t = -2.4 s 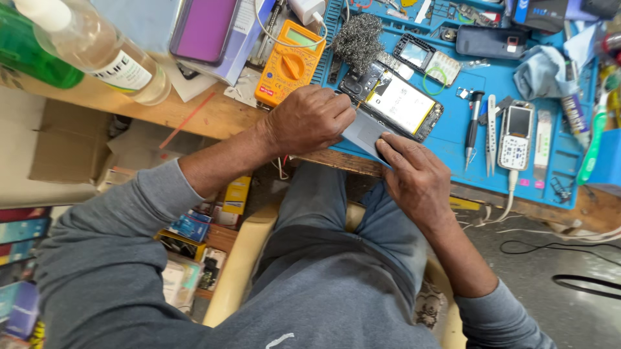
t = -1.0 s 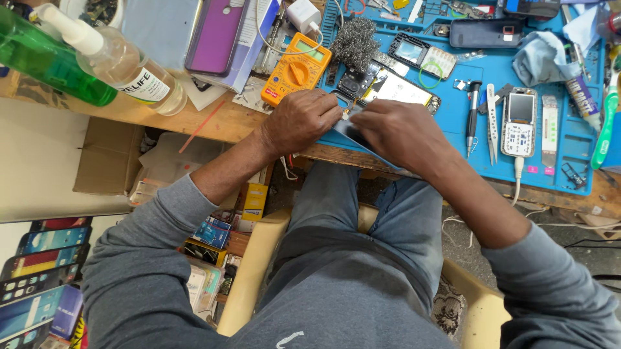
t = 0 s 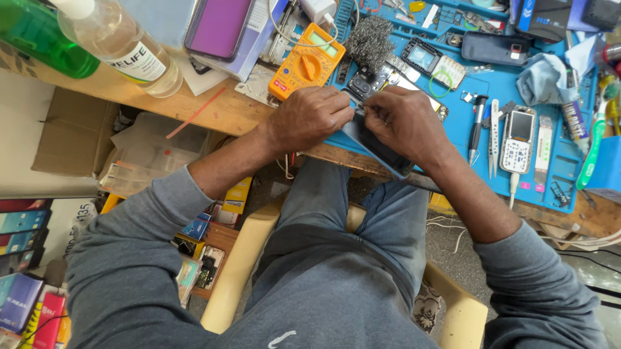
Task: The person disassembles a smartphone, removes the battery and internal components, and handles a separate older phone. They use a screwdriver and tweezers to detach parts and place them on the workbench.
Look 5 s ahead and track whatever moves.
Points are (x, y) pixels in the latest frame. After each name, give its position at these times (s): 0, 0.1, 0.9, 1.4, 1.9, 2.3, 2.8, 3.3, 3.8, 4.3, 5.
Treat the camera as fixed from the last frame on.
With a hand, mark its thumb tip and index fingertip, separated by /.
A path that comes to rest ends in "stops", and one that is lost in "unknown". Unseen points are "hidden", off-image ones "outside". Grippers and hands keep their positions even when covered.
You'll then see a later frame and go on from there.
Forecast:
grey phone back cover: (374, 142) (372, 142) (368, 142) (368, 142) (368, 142) (368, 142) (368, 142) (368, 145) (421, 61) (429, 9) (453, 6)
opened smartphone with exposed battery: (388, 83) (385, 80) (398, 100) (391, 95) (390, 94) (390, 95) (406, 100) (406, 100) (406, 100) (406, 100) (417, 109)
left hand: (344, 120)/(342, 116) (341, 122)/(342, 117) (357, 75)/(377, 60) (342, 87)/(363, 77) (356, 110)/(380, 78) (354, 115)/(375, 82) (356, 120)/(380, 81) (329, 154)/(366, 104) (369, 81)/(388, 28) (403, 37)/outside (390, 137)/(430, 94)
right hand: (369, 113)/(368, 106) (381, 103)/(379, 98) (411, 81)/(408, 78) (399, 103)/(387, 91) (402, 111)/(381, 98) (403, 118)/(383, 103) (477, 124)/(480, 99) (454, 160)/(467, 140) (463, 158)/(480, 138) (461, 156)/(475, 141) (494, 156)/(504, 143)

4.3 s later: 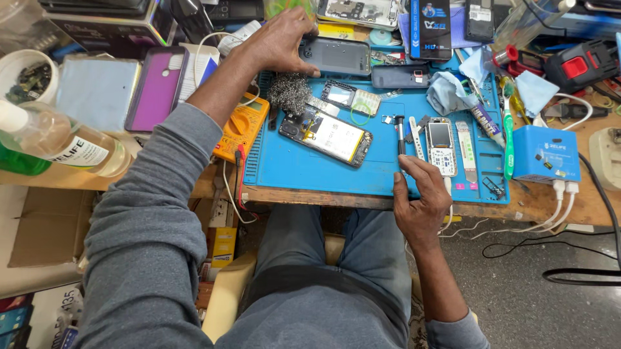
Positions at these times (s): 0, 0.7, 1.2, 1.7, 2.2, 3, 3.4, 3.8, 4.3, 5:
opened smartphone with exposed battery: (325, 135) (338, 141) (320, 141) (354, 115) (349, 86) (248, 155) (350, 168) (356, 173) (353, 179) (354, 183)
steel wool ball: (289, 93) (289, 93) (297, 122) (303, 146) (317, 148) (216, 52) (217, 71) stops
metal tweezers: (416, 138) (416, 138) (416, 138) (416, 138) (416, 138) (416, 138) (416, 137) (474, 119) (432, 147) (434, 112)
left hand: (324, 80)/(321, 26) (332, 168)/(356, 123) (346, 143)/(350, 123) (360, 84)/(361, 76) (335, 55)/(333, 44) (223, 126)/(229, 108) (343, 139)/(345, 121) (355, 150)/(357, 133) (353, 154)/(352, 130) (357, 161)/(360, 145)
right hand: (396, 172)/(402, 157) (426, 166)/(429, 152) (437, 168)/(444, 154) (420, 164)/(423, 146) (338, 173)/(354, 157) (311, 61)/(309, 39) (416, 164)/(428, 149) (446, 150)/(470, 111) (400, 145)/(410, 136) (415, 119)/(410, 123)

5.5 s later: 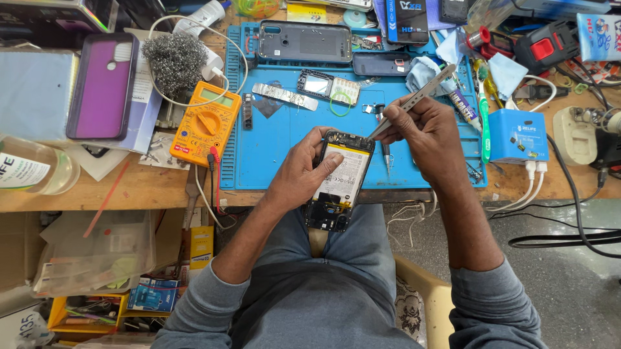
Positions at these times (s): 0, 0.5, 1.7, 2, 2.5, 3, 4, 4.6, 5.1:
metal tweezers: (412, 102) (401, 100) (399, 104) (391, 107) (391, 109) (436, 108) (405, 169) (397, 181) (379, 182)
right hand: (389, 108)/(386, 112) (384, 105)/(381, 115) (379, 111)/(374, 115) (380, 106)/(373, 115) (381, 108)/(375, 116) (415, 106)/(404, 108) (377, 163)/(379, 150) (370, 166)/(374, 157) (360, 168)/(363, 159)

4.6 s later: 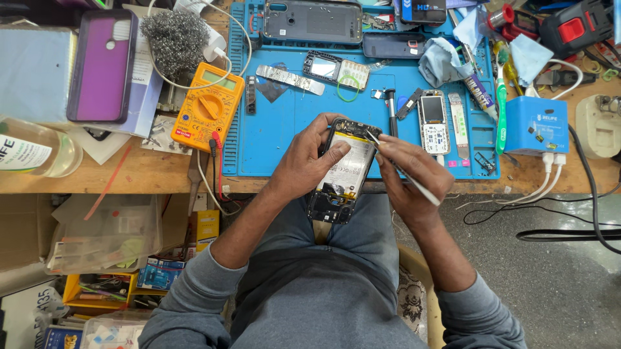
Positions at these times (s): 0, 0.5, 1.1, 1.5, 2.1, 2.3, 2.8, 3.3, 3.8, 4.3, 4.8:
opened smartphone with exposed battery: (344, 172) (343, 171) (339, 171) (338, 173) (341, 173) (317, 163) (261, 130) (301, 132) stops
metal tweezers: (405, 171) (387, 172) (381, 164) (378, 163) (438, 117) (465, 100) (357, 122) (410, 114) (400, 157) (406, 155) (414, 142)
small circuit board: hidden (359, 125) (356, 121) (355, 123) (353, 128) (353, 129) (352, 133) (376, 120) (364, 139) (363, 148) (363, 145)
left hand: (348, 145)/(347, 124) (346, 141)/(346, 114) (344, 136)/(348, 111) (343, 137)/(348, 112) (345, 139)/(348, 114) (324, 127)/(327, 108) (290, 107)/(293, 82) (325, 122)/(327, 103) (361, 140)/(366, 131) (346, 148)/(353, 143) (340, 151)/(360, 132)
right hand: (378, 155)/(382, 145) (367, 156)/(370, 147) (370, 162)/(359, 150) (371, 162)/(361, 151) (415, 112)/(415, 104) (439, 98)/(425, 106) (354, 142)/(354, 129) (389, 127)/(391, 123) (385, 148)/(387, 138) (383, 152)/(382, 142) (382, 146)/(384, 136)

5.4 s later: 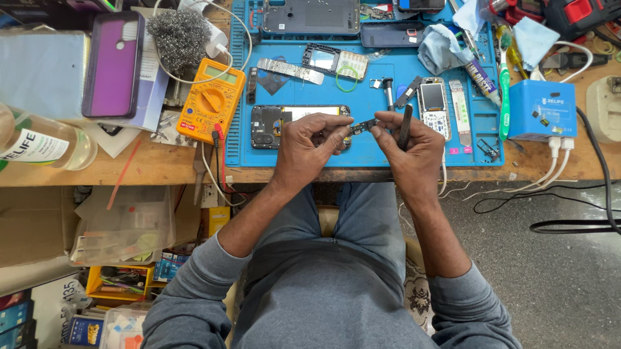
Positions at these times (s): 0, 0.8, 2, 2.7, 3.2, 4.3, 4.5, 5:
metal tweezers: (405, 127) (387, 152) (396, 123) (390, 112) (381, 136) (395, 105) (388, 108) (401, 109)
small circuit board: (362, 127) (362, 127) (359, 127) (356, 125) (357, 130) (355, 127) (354, 122) (349, 112)
tiny black rubber piece: hidden hidden (368, 138) (374, 122) hidden (373, 117) stops
left hand: (346, 132)/(352, 119) (362, 145)/(364, 119) (357, 144)/(359, 126) (355, 141)/(356, 124) (359, 146)/(359, 114) (353, 142)/(354, 120) (351, 138)/(353, 122) (333, 123)/(337, 114)
right hand: (375, 129)/(380, 115) (368, 135)/(370, 125) (372, 130)/(370, 131) (386, 119)/(380, 111) (364, 125)/(365, 112) (382, 114)/(382, 117) (383, 114)/(384, 109) (380, 113)/(377, 101)

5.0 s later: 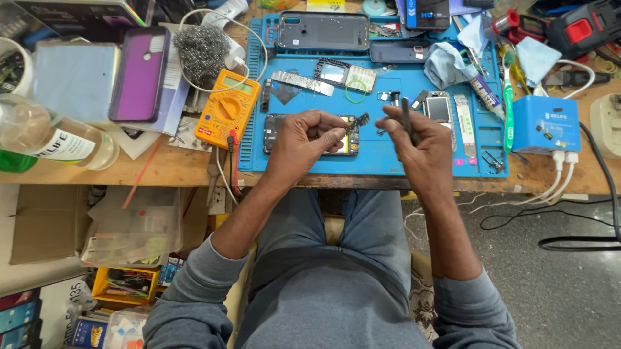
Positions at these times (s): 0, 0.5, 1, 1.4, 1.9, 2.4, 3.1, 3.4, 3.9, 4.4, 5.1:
metal tweezers: (407, 120) (428, 50) (388, 122) (391, 109) (393, 119) (398, 126) stops
small circuit board: (357, 122) (400, 79) stops
white and lavender cardboard box: (173, 90) (173, 90) (173, 90) (172, 87) (168, 67) (132, 70) (285, 170) (287, 180) (271, 55) outside (102, 72)
clear plastic packet with orange label: hidden hidden hidden hidden hidden hidden hidden hidden (319, 159) (335, 134) (346, 146)
left hand: (342, 133)/(345, 125) (308, 123)/(308, 111) (214, 101)/(185, 68) (162, 86)/(150, 67) (178, 109)/(162, 86) (132, 115)/(94, 105) (259, 198)/(258, 185) (263, 207)/(272, 137) (281, 114)/(317, 78) (175, 68)/outside (296, 142)/(302, 98)
right hand: (387, 124)/(384, 113) (414, 70)/(419, 62) (392, 132)/(390, 114) (396, 121)/(396, 102) (388, 129)/(395, 106) (414, 138)/(422, 112) (345, 195)/(358, 145) (334, 201)/(353, 148) (335, 148)/(328, 117) (349, 149)/(356, 126) (369, 146)/(373, 140)

